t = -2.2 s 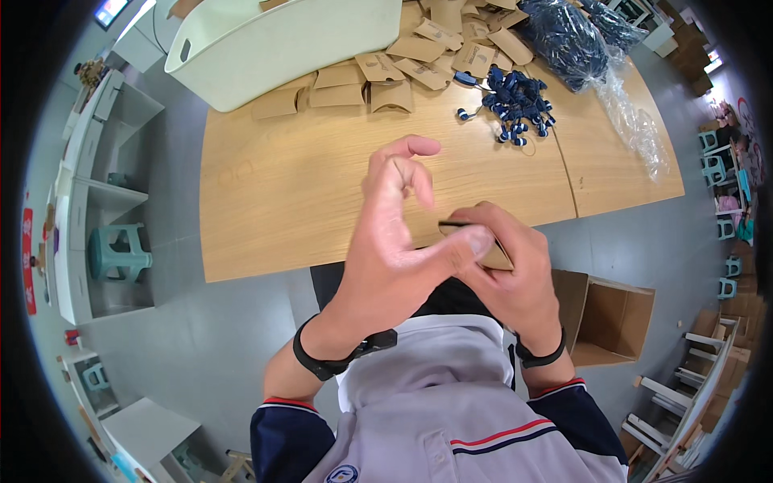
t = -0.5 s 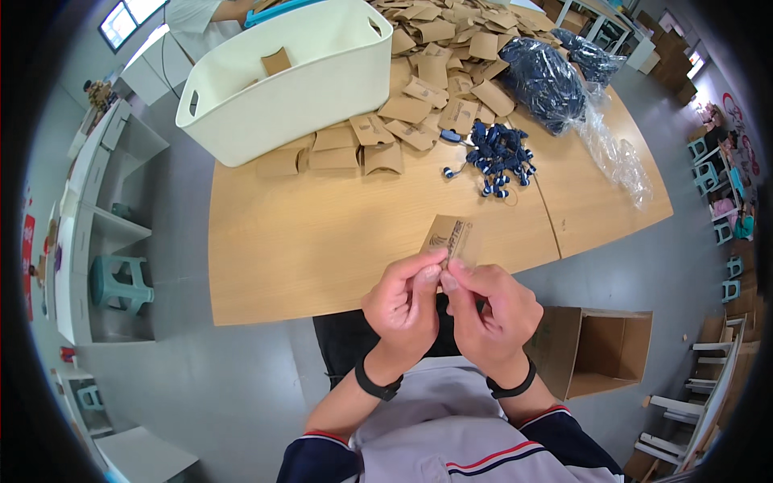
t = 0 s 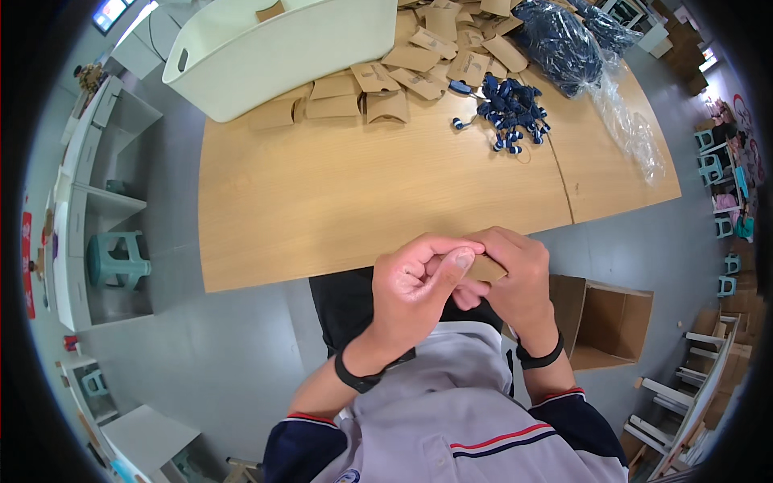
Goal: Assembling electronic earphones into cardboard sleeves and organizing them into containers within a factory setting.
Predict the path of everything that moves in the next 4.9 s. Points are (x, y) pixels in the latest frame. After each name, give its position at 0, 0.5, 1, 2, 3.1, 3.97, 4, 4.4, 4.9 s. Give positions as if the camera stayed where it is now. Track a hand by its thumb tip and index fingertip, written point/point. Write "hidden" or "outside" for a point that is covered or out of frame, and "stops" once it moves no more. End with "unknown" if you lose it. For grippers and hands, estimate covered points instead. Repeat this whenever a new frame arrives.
brown cardboard sleeve: (482, 268) (491, 322) (313, 126) hidden hidden hidden hidden hidden hidden
brown cardboard sleeve: (386, 106) (386, 106) (386, 106) hidden (361, 160) (472, 261) (474, 265) (470, 280) (463, 276)
brown cardboard sleeve: (332, 107) (332, 107) (332, 107) (312, 144) (305, 161) stops
plain brown cardboard sleeve: (335, 87) (335, 87) (335, 87) (321, 117) (316, 128) stops
brown cardboard sleeve with logo: (374, 77) (374, 77) (374, 77) (362, 102) (364, 122) stops
coiled navy earphones: hidden hidden hidden (467, 81) (534, 180) (550, 247) (548, 258) (569, 218) (568, 300)
left hand: (463, 251)/(476, 248) (486, 336)/(509, 311) (362, 175)/(279, 43) (401, 160)/(394, 116) (423, 189)/(419, 160) (501, 279)/(503, 243) (500, 287)/(505, 250) (506, 295)/(502, 270) (487, 301)/(497, 266)
right hand: (462, 266)/(471, 247) (492, 369)/(473, 334) (493, 302)/(486, 249) (469, 86)/(467, 70) (545, 177)/(548, 160) (596, 234)/(583, 187) (591, 236)/(573, 195) (609, 263)/(607, 188) (605, 288)/(612, 270)

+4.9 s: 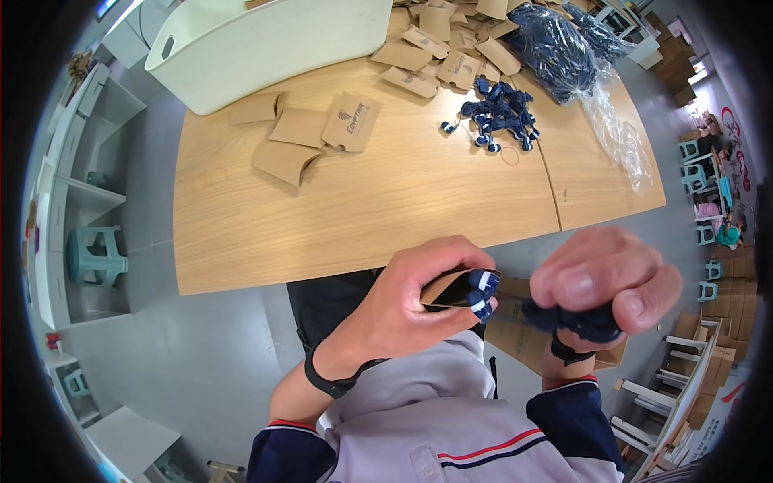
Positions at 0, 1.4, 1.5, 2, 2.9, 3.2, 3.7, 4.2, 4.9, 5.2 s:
brown cardboard sleeve: (453, 290) (443, 291) (448, 296) (427, 277) (437, 208) (469, 167) (438, 203) (460, 267) (472, 281) (474, 233)
coiled navy earphones: (570, 320) (542, 276) (529, 246) (429, 262) hidden hidden hidden hidden hidden hidden
left hand: (475, 313)/(486, 277) (475, 300)/(469, 273) (475, 304)/(473, 275) (465, 284)/(472, 264) (429, 190)/(462, 182) (457, 201)/(417, 142) (438, 277)/(460, 262) (442, 280)/(428, 269) (463, 290)/(433, 183) (451, 276)/(466, 262)
right hand: (608, 308)/(618, 290) (559, 309)/(566, 237) (553, 262)/(557, 234) (459, 271)/(439, 251) (450, 247)/(457, 208) (479, 212)/(479, 200) (490, 264)/(491, 187) (431, 292)/(412, 271) (431, 300)/(424, 268) (450, 257)/(448, 207)

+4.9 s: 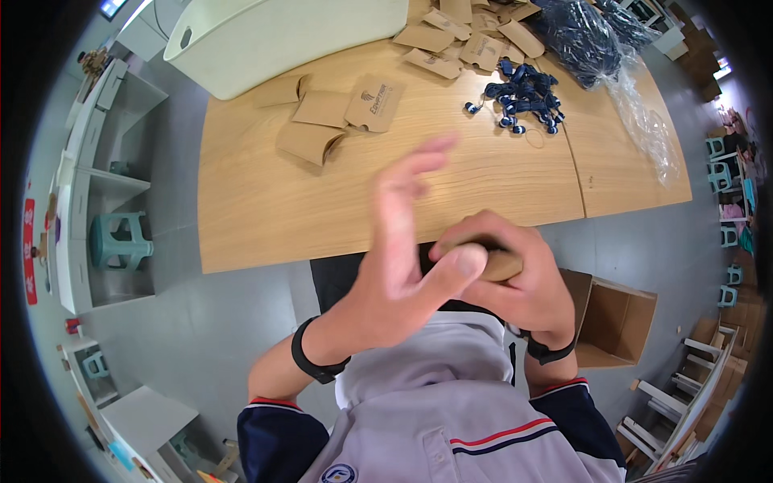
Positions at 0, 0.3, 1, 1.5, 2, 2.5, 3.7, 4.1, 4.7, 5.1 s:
brown cardboard sleeve: (493, 262) (498, 212) (459, 199) (460, 178) (497, 256) (502, 248) outside hidden hidden hidden
coiled navy earphones: hidden hidden hidden hidden hidden hidden hidden (511, 73) (528, 36) (566, 31)
left hand: (482, 270)/(454, 159) (472, 256)/(486, 240) (464, 199)/(464, 179) (449, 198)/(455, 177) (462, 242)/(486, 239) (451, 215)/(475, 210) outside (116, 82)/outside (96, 316)/(50, 263) (546, 53)/(537, 13)
right hand: (450, 279)/(444, 246) (470, 235)/(470, 186) (483, 222)/(480, 215) (468, 206)/(476, 198) (474, 273)/(468, 233) (502, 249)/(467, 253) (623, 177)/(614, 157) (511, 64)/(527, 59) (518, 12)/outside outside

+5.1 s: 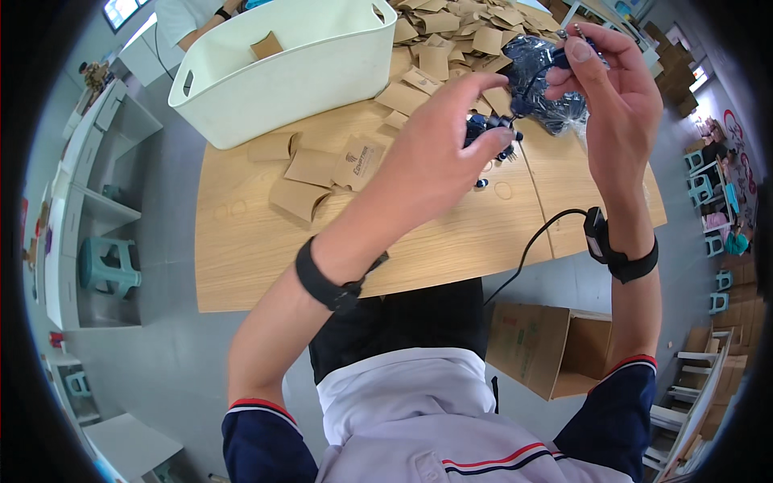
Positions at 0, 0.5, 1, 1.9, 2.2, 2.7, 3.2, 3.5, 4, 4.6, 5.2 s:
brown cardboard sleeve: (297, 200) (297, 200) (297, 201) (446, 179) (409, 177) (457, 274) (457, 306) (453, 315) (453, 324) (430, 274) (427, 292)
coiled navy earphones: (524, 101) (513, 121) (501, 124) (489, 119) (546, 100) (501, 236) (515, 230) (493, 292) (486, 269) (489, 287) (473, 318)
navy earphones with two-prong plug: (483, 128) (490, 172) (459, 188) (429, 202) (419, 206) stops
left hand: (505, 124)/(501, 85) (508, 136)/(495, 135) (319, 236)/(310, 212) (473, 189)/(457, 162) (430, 184)/(424, 166) (489, 285)/(480, 251) (489, 322)/(488, 286) (485, 332)/(487, 296) (489, 342)/(486, 312) (466, 289)/(467, 270) (471, 313)/(469, 284)
right hand: (578, 48)/(570, 30) (527, 116)/(519, 97) (506, 125)/(497, 111) (530, 109)/(513, 74) (589, 99)/(574, 59) (571, 226)/(537, 175) (560, 230)/(537, 194) (529, 291)/(515, 257) (531, 267)/(512, 254) (531, 272)/(518, 266) (490, 346)/(502, 325)

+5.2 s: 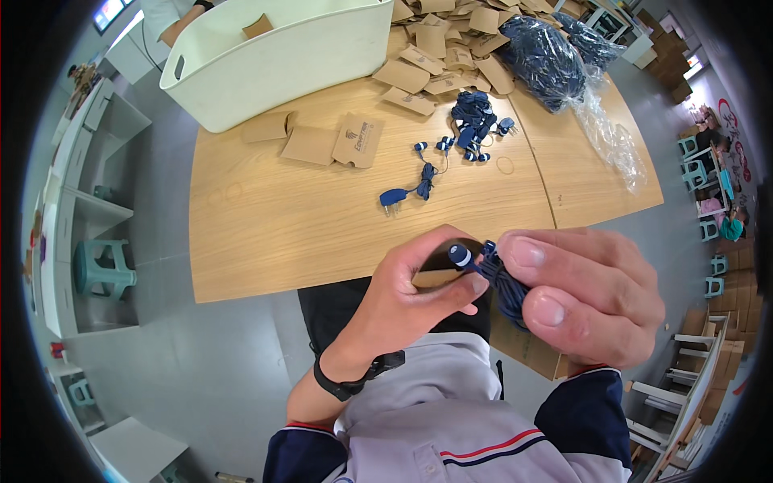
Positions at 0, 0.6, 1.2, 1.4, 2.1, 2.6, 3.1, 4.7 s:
brown cardboard sleeve: (442, 266) (441, 283) (419, 263) (422, 272) (403, 235) (478, 212) (483, 241) (469, 255)
coiled navy earphones: (504, 284) (464, 280) hidden hidden hidden hidden hidden hidden
left hand: (485, 287)/(481, 257) (476, 298)/(484, 261) (446, 284)/(453, 259) (437, 287)/(447, 272) (412, 225)/(439, 211) (455, 265)/(448, 234) (452, 299)/(459, 292) (446, 265)/(437, 231)
right hand: (521, 314)/(538, 288) (493, 282)/(473, 265) (445, 266)/(429, 251) (436, 278)/(428, 261) (451, 282)/(458, 232) (475, 270)/(476, 251) (482, 276)/(442, 213) (442, 277)/(437, 230)

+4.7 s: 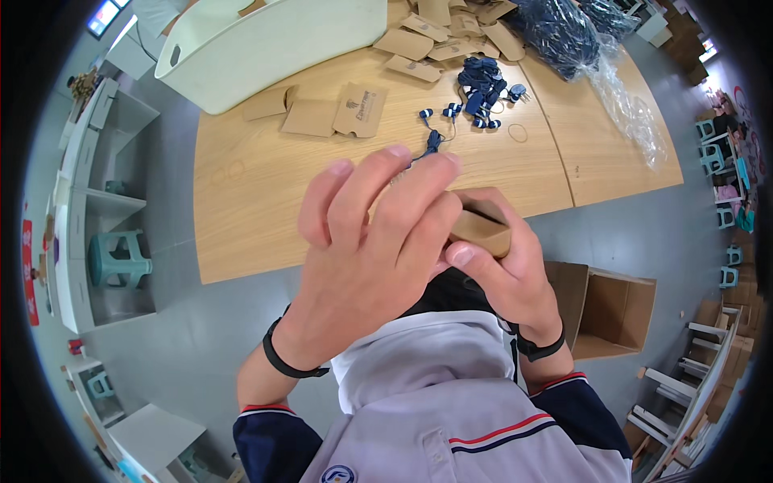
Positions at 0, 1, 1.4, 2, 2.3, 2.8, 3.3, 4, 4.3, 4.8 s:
brown cardboard sleeve: (478, 227) (461, 261) (447, 197) (419, 196) (448, 218) (472, 226) (454, 196) (496, 229) (468, 200) (237, 18)
left hand: (453, 237)/(441, 199) (442, 281)/(467, 221) (441, 174)/(435, 163) (414, 216)/(402, 181) (443, 237)/(427, 194) (457, 252)/(451, 213) (447, 230)/(449, 206) (462, 243)/(471, 217) (461, 235)/(466, 207) (190, 36)/(202, 21)
right hand: (447, 250)/(444, 199) (473, 252)/(477, 208) (475, 191)/(469, 185) (442, 216)/(449, 194) (464, 209)/(454, 195) (506, 187)/(462, 179) (462, 232)/(476, 207) (518, 202)/(500, 191) (478, 237)/(486, 218) (497, 243)/(500, 212)

